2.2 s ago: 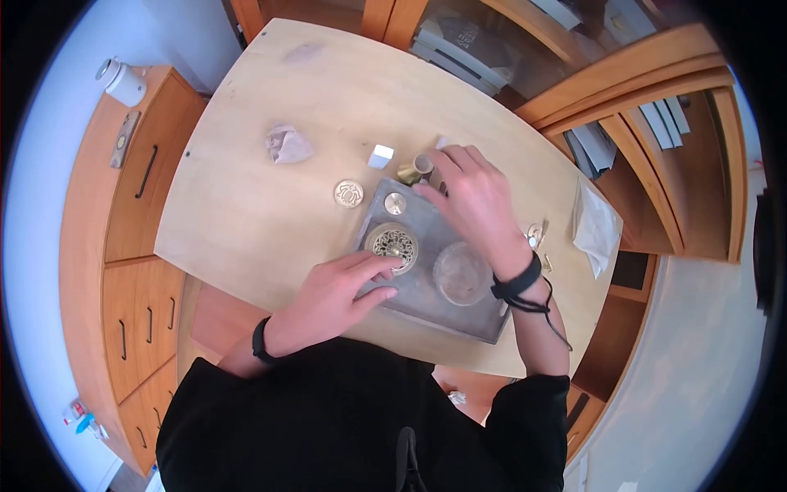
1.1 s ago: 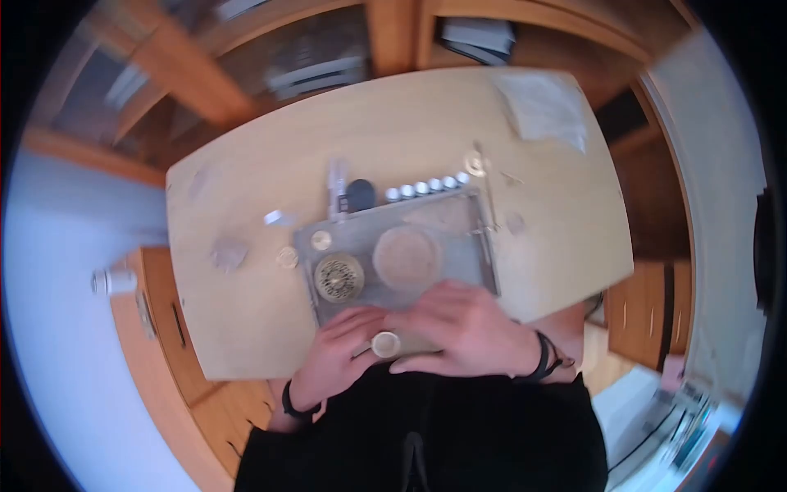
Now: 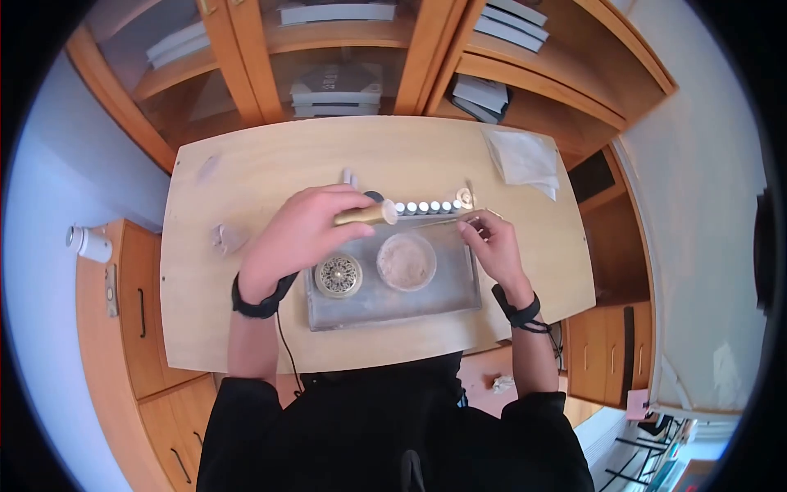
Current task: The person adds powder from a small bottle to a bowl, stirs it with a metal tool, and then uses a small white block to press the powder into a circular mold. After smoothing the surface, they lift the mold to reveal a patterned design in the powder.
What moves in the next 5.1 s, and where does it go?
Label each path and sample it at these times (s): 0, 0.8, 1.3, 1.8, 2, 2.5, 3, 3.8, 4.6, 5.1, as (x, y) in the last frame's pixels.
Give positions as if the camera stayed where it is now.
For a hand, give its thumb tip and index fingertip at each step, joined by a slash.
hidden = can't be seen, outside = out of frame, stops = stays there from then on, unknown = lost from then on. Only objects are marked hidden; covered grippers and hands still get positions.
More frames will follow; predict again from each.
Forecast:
small brass vase: (365, 215) (375, 219) (385, 229) (378, 241) stops
long thin brass spoon: (448, 221) (440, 187) (436, 194) (444, 204) (443, 196) (440, 201) (436, 199) (449, 202) (428, 203) (455, 200)
left hand: (369, 231)/(366, 207) (374, 233)/(371, 212) (387, 245)/(383, 226) (371, 254)/(372, 235) (370, 251)/(371, 233) (375, 257)/(376, 236) (378, 254)/(376, 232) (374, 253)/(373, 229) unknown
right hand: (463, 225)/(463, 225) (482, 161)/(469, 172) (456, 164)/(449, 177) (455, 179)/(451, 190) (465, 173)/(456, 180) (463, 160)/(453, 176) (460, 177)/(450, 184) (483, 176)/(471, 186) (446, 178)/(436, 189) (470, 171)/(462, 187)

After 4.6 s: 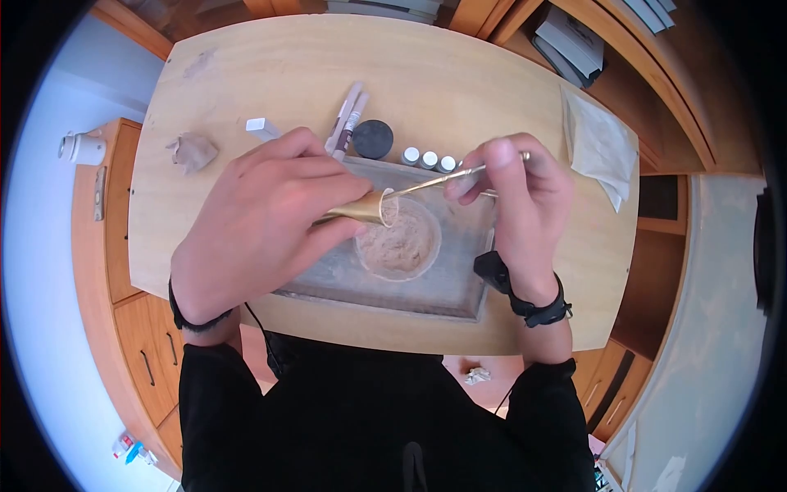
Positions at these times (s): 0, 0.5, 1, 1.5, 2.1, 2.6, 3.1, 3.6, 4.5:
long thin brass spoon: (443, 180) (496, 190) (452, 184) (498, 196) (424, 210) (464, 182) (464, 170) (461, 187) (478, 190)
right hand: (492, 146)/(469, 156) (541, 150)/(515, 170) (509, 155)/(484, 164) (519, 170)/(504, 184) (446, 210)/(447, 196) (525, 165)/(508, 164) (540, 120)/(507, 136) (522, 179)/(500, 173) (537, 180)/(510, 180)

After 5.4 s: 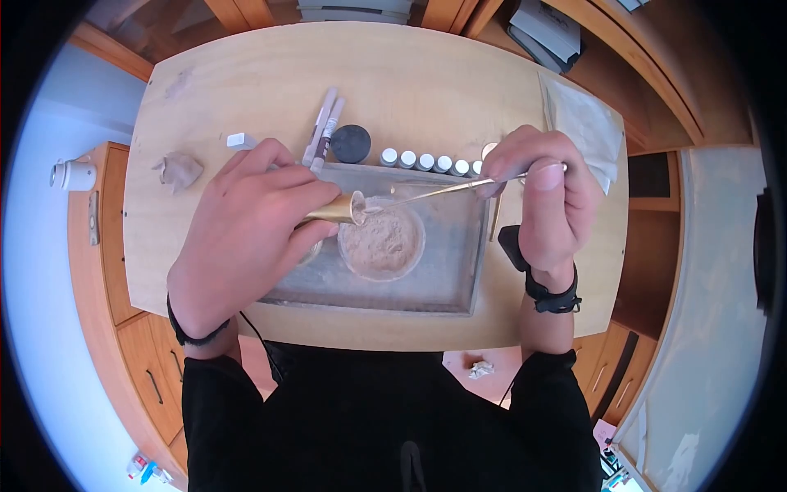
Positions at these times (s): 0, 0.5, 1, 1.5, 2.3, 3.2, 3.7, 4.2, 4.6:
long thin brass spoon: (465, 186) (429, 169) (464, 201) (424, 182) (451, 191) (471, 197) (419, 186) (431, 169) (457, 186)
left hand: (323, 231)/(326, 196) (333, 231)/(340, 195) (327, 234)/(339, 197) (338, 230)/(351, 187) (326, 227)/(336, 185) (323, 227)/(331, 188) (335, 232)/(344, 189) (323, 225)/(334, 186) (317, 223)/(328, 184)
right hand: (524, 161)/(489, 172) (490, 128)/(453, 149) (517, 186)/(485, 189) (470, 157)/(439, 162) (517, 183)/(483, 179) (530, 181)/(500, 183) (451, 169)/(422, 170) (506, 129)/(471, 141) (488, 157)/(463, 164)

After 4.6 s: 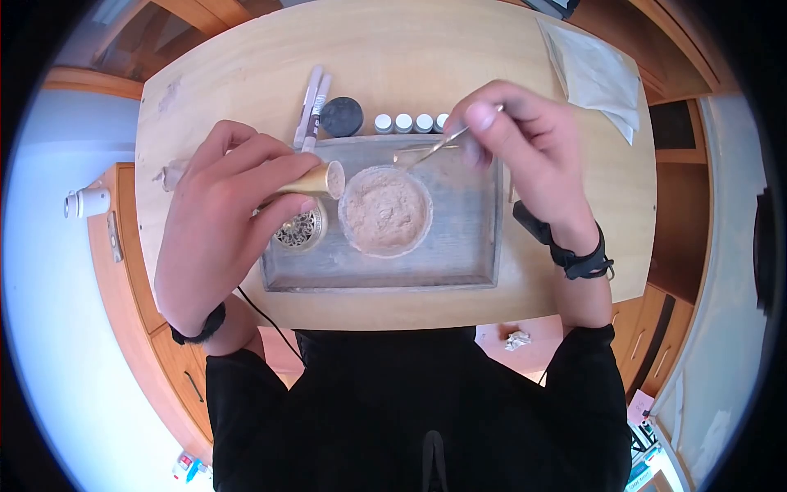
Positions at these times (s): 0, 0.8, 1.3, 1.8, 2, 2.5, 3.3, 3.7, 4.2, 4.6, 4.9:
small brass vase: (310, 181) (320, 187) (329, 186) (317, 183) (315, 185) (313, 179) (327, 188) (318, 189) stops
long thin brass spoon: (446, 140) (443, 136) (435, 167) (435, 124) (454, 131) (464, 143) (423, 156) (461, 143) (421, 159) (423, 130) (455, 132)
left hand: (302, 204)/(306, 161) (311, 210)/(315, 166) (319, 215)/(323, 168) (314, 210)/(315, 163) (310, 210)/(315, 168) (307, 204)/(312, 162) (316, 214)/(323, 167) stops
right hand: (475, 100)/(451, 115) (548, 99)/(502, 111) (458, 175)/(455, 154) (516, 68)/(476, 88) (538, 68)/(500, 90) (544, 122)/(512, 118) (470, 148)/(433, 152) (555, 110)/(496, 118) (455, 163)/(439, 145) (480, 82)/(448, 102) (525, 73)/(488, 92)

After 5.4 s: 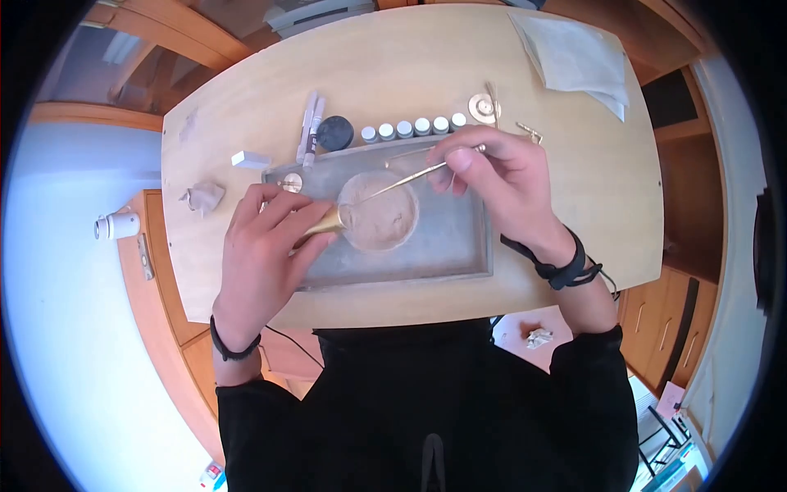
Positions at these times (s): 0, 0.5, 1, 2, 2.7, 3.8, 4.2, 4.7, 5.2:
long thin brass spoon: (406, 180) (390, 208) (403, 198) (393, 204) (425, 192) (423, 201) (395, 216) (437, 202) (405, 200)
right hand: (453, 153)/(431, 155) (413, 208)/(410, 197) (439, 195)/(437, 187) (419, 202)/(419, 194) (463, 189)/(460, 177) (459, 204)/(452, 191) (420, 214)/(416, 209) (467, 206)/(464, 203) (434, 205)/(433, 192)

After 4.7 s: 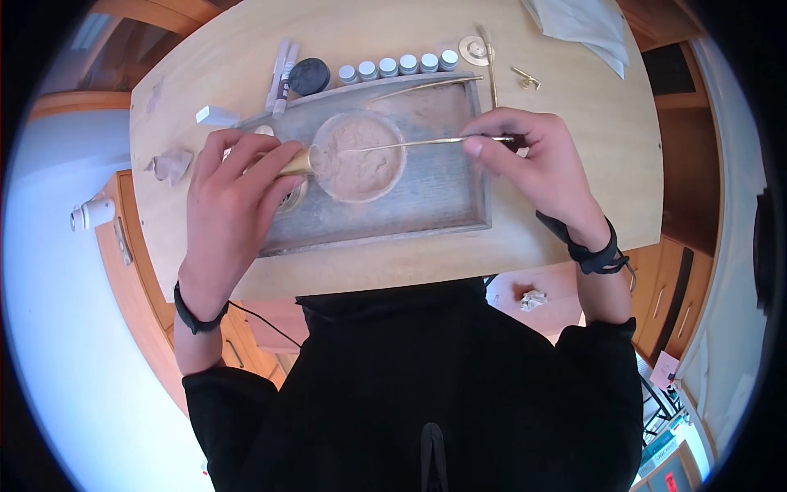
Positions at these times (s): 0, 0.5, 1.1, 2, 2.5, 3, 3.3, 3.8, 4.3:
small brass vase: (294, 164) (301, 158) (292, 151) (312, 146) (271, 157) (292, 152) (286, 166) (294, 160) (310, 157)
long thin brass spoon: (428, 141) (391, 136) (419, 137) (368, 130) (308, 122) (342, 116) (372, 105) (364, 114) (358, 121)
left hand: (288, 181)/(293, 148) (295, 176)/(301, 142) (284, 170)/(289, 134) (299, 167)/(309, 128) (267, 179)/(264, 138) (288, 179)/(282, 140) (285, 189)/(278, 154) (291, 186)/(286, 146) (304, 181)/(302, 141)
right hand: (463, 145)/(460, 143) (426, 142)/(424, 126) (455, 144)/(451, 142) (393, 132)/(392, 115) (359, 114)/(352, 105) (379, 111)/(356, 98) (419, 82)/(400, 71) (402, 103)/(394, 95) (386, 115)/(377, 106)

